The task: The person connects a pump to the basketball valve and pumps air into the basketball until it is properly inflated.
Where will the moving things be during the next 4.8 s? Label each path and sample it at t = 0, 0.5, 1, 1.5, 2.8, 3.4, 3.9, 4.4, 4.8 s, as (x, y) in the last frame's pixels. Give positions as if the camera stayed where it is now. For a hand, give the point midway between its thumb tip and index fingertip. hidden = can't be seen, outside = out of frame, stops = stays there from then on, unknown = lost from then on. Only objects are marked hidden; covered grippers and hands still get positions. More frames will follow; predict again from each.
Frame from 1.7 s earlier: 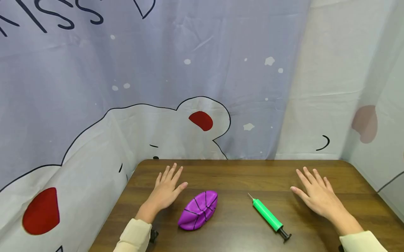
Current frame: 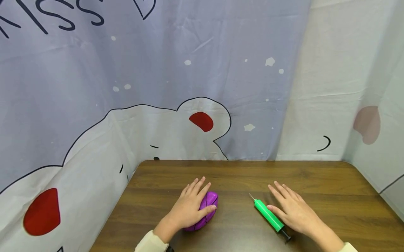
purple mini basketball: (201, 212) (201, 212) (201, 212) (207, 206) (212, 203) (212, 202) (210, 197) (214, 196) (217, 196)
green hand pump: (271, 217) (271, 217) (271, 217) (271, 215) (275, 194) (276, 192) (272, 194) (267, 193) (262, 195)
left hand: (210, 193) (213, 197) (210, 199) (208, 203) (217, 199) (219, 196) (215, 194) (216, 194) (219, 198)
right hand: (265, 195) (260, 200) (258, 206) (260, 211) (263, 190) (261, 189) (257, 190) (254, 190) (251, 192)

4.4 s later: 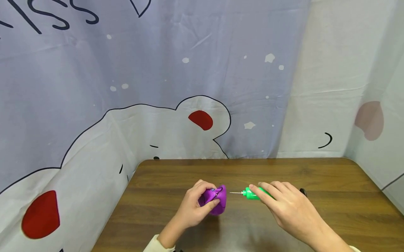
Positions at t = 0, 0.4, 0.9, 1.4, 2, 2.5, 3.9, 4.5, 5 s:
purple mini basketball: (213, 200) (215, 200) (215, 200) (216, 200) (217, 200) (218, 199) (206, 200) (202, 201) (201, 200)
green hand pump: (268, 194) (263, 196) (261, 196) (260, 198) (257, 200) (255, 200) (249, 201) (245, 199) (245, 200)
right hand: (254, 190) (251, 192) (250, 193) (247, 196) (239, 197) (238, 197) (239, 195) (243, 195) (242, 197)

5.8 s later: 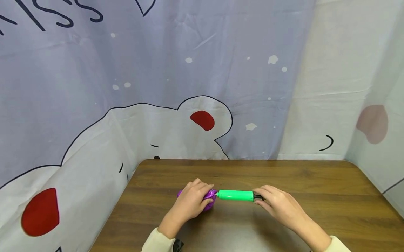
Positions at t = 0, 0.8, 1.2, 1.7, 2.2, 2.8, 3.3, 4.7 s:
left hand: (212, 192) (219, 194) (237, 193) (243, 192) (241, 190) stops
right hand: (250, 196) (253, 197) (252, 193) (253, 193) (254, 190) (281, 180) (264, 183) (253, 186)

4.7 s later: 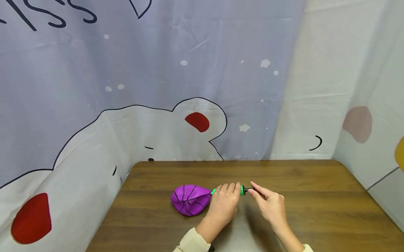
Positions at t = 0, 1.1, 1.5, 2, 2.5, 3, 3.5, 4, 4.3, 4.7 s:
right hand: (248, 185) (259, 183) (250, 188) (275, 178) (253, 184) (263, 181) (269, 178) (248, 185) (261, 183) (274, 179)

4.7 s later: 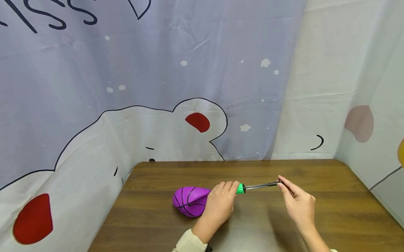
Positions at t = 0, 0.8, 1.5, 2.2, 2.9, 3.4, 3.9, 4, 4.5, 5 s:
right hand: (275, 179) (249, 185) (275, 178) (249, 186) (277, 179) (250, 185) (266, 181) (271, 179) (264, 181) (252, 186)

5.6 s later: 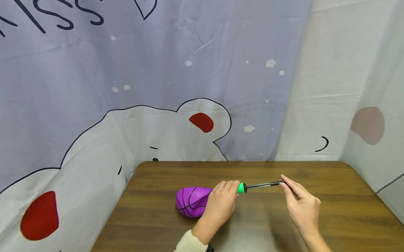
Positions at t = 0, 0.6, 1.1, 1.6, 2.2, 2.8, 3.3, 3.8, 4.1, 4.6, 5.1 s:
right hand: (278, 179) (251, 189) (274, 181) (265, 182) (259, 186) (275, 180) (251, 187) (266, 183) (278, 181) (257, 185) (259, 186)

